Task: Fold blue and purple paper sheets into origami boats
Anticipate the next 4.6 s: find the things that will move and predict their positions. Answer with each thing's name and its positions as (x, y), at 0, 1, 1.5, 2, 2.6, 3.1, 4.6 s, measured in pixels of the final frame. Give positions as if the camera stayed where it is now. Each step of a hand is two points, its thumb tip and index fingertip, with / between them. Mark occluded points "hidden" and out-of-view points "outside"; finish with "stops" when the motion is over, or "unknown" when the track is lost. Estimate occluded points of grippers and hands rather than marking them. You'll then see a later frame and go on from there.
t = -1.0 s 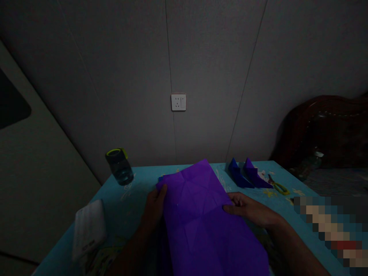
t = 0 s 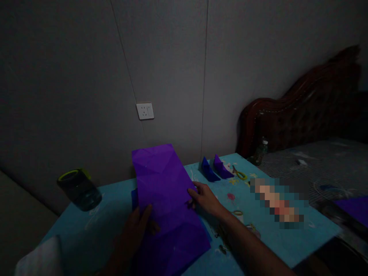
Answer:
creased purple paper sheet: (164, 192) (168, 227) (168, 221) stops
blue origami paper: (209, 172) (209, 172) (209, 172) (209, 172) (191, 173) (162, 205) (163, 215)
left hand: (154, 203)/(154, 216) (146, 220)/(137, 212) (144, 214)/(140, 206) (148, 213)/(147, 204) (167, 221)/(167, 204) (155, 213)/(155, 199) (160, 215)/(157, 214)
right hand: (186, 189)/(183, 186) (188, 202)/(190, 199) (185, 201)/(187, 202) (200, 188)/(199, 180) (197, 184)/(197, 183) (170, 225)/(164, 215) (171, 224)/(164, 205)

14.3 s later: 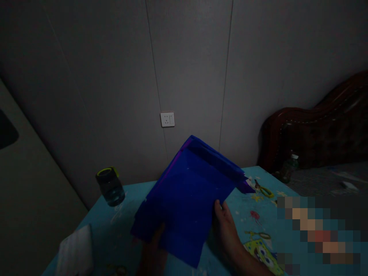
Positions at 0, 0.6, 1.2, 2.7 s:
blue origami paper: (185, 203) (185, 210) (192, 210) (171, 198)
stack of blue and purple sheets: (183, 198) (185, 204) (191, 205) (172, 201)
right hand: (217, 200)/(211, 195) (216, 195)/(220, 180) (229, 188)/(225, 187) (227, 187)/(208, 195)

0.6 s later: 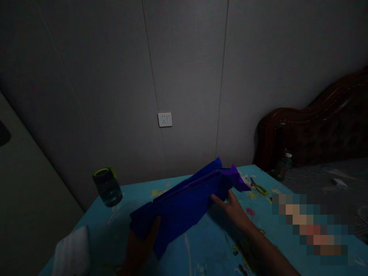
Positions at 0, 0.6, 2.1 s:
blue origami paper: (183, 209) (190, 208) (169, 197)
stack of blue and purple sheets: (183, 202) (189, 203) (170, 200)
left hand: (158, 216)/(150, 213) (165, 218)/(159, 215) (156, 207)/(156, 206)
right hand: (214, 193)/(217, 179) (226, 186)/(222, 185) (224, 185)/(205, 193)

